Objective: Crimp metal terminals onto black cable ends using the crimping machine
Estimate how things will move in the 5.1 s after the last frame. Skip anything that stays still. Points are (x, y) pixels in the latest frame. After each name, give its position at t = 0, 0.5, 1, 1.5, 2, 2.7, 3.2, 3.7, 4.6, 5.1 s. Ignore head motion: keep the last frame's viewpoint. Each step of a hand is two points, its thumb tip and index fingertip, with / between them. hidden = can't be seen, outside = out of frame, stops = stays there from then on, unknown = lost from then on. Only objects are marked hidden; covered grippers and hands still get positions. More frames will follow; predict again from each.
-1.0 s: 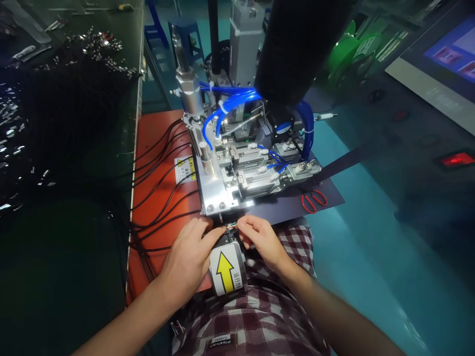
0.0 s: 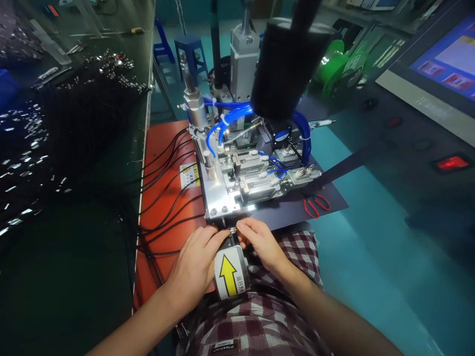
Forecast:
black cable with stripped end: (169, 253) (165, 254) (163, 249) (174, 219) stops
black cable with stripped end: hidden hidden hidden hidden hidden (182, 303) (200, 267) (206, 259) stops
left hand: (215, 246)/(230, 233) (203, 255)/(218, 238) (193, 269)/(202, 241) (190, 265)/(197, 237) (167, 269)/(189, 257) (186, 293)/(188, 300) (228, 262)/(234, 260) (226, 254)/(231, 239) (231, 246)/(227, 258) (232, 251)/(228, 258)
right hand: (235, 223)/(239, 234) (245, 226)/(244, 236) (272, 245)/(275, 256) (277, 238)/(280, 250) (279, 239)/(282, 251) (263, 260)/(262, 273) (239, 249)/(240, 259) (233, 251)/(237, 258) (233, 257)/(234, 268) (234, 251)/(237, 257)

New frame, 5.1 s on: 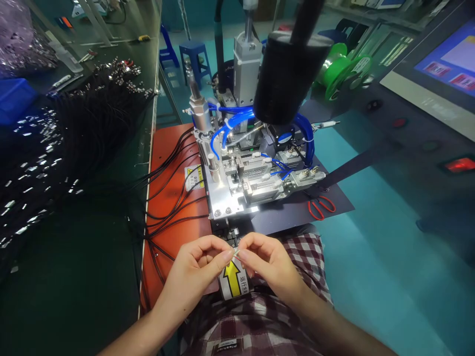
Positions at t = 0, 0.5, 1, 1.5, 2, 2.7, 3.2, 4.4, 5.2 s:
black cable with stripped end: (209, 260) (210, 262) (212, 261) (174, 252) stops
left hand: (236, 251)/(232, 259) (239, 257)/(236, 260) (238, 254)/(236, 259) (223, 242)/(235, 235) (221, 243)/(235, 232) stops
right hand: (238, 251)/(241, 258) (241, 246)/(241, 255) (241, 250)/(243, 259) (241, 228)/(245, 234) stops

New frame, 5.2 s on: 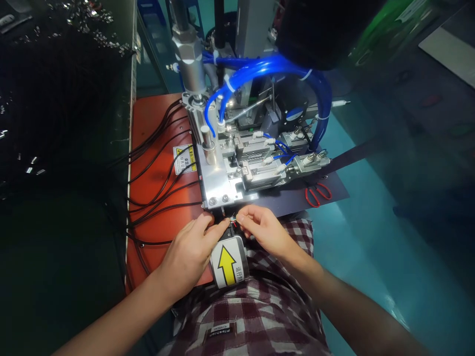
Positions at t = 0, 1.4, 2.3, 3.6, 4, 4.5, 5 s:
left hand: (214, 234)/(228, 220) (215, 234)/(229, 222) (213, 234)/(227, 223) (204, 242)/(223, 222) stops

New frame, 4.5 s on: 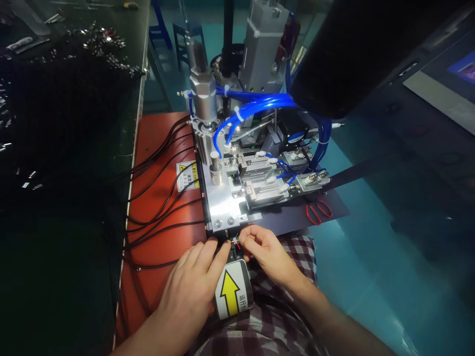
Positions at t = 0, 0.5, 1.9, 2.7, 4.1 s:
black cable with stripped end: (163, 264) (160, 268) (163, 268) (162, 269) (156, 275)
left hand: (208, 268)/(228, 245) (206, 265)/(227, 243) (206, 265)/(227, 244) (207, 263)/(228, 244) (192, 287)/(200, 254)

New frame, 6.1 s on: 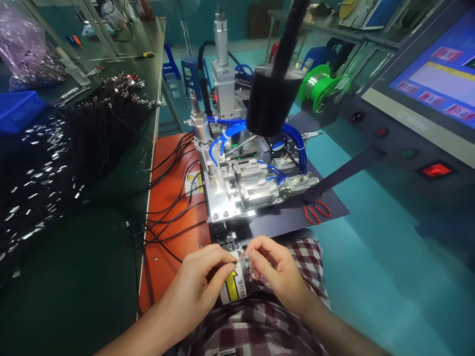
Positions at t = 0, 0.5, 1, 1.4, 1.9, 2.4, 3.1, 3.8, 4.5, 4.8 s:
left hand: (234, 267)/(240, 275) (233, 260)/(232, 271) (235, 255)/(235, 258) (237, 261)/(237, 270) (237, 267)/(240, 277) (240, 270)/(246, 277) (238, 253)/(232, 258) (239, 254)/(232, 261) (239, 262)/(231, 267) (238, 254)/(229, 261)
right hand: (250, 248)/(250, 259) (243, 248)/(248, 258) (239, 249)/(242, 260) (244, 248)/(245, 256) (245, 262)/(249, 270) (247, 262)/(250, 269) (234, 260)/(239, 268) (236, 250)/(243, 259) stops

